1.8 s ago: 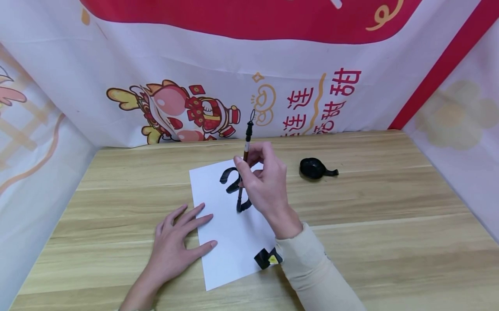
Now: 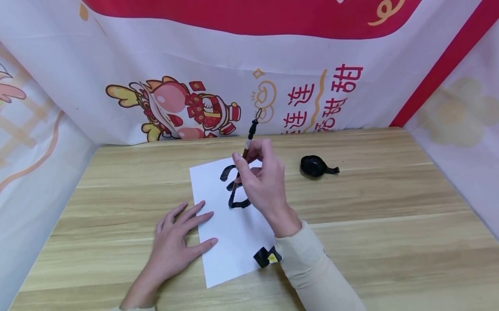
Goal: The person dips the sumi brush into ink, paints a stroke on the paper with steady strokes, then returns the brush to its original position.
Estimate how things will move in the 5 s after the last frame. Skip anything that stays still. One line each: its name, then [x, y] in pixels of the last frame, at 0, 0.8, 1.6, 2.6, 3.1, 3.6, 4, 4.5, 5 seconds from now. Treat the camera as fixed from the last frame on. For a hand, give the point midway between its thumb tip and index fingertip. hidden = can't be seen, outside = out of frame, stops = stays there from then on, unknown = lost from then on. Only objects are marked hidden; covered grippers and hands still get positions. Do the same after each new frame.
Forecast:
brown-handled calligraphy brush: [242, 163] [243, 163] [243, 162] [282, 145] [293, 152] [299, 168] [317, 175] [326, 192] [340, 203]
right hand: [235, 152] [236, 153] [236, 152] [276, 140] [291, 149] [308, 159] [318, 167] [325, 183] [336, 196]

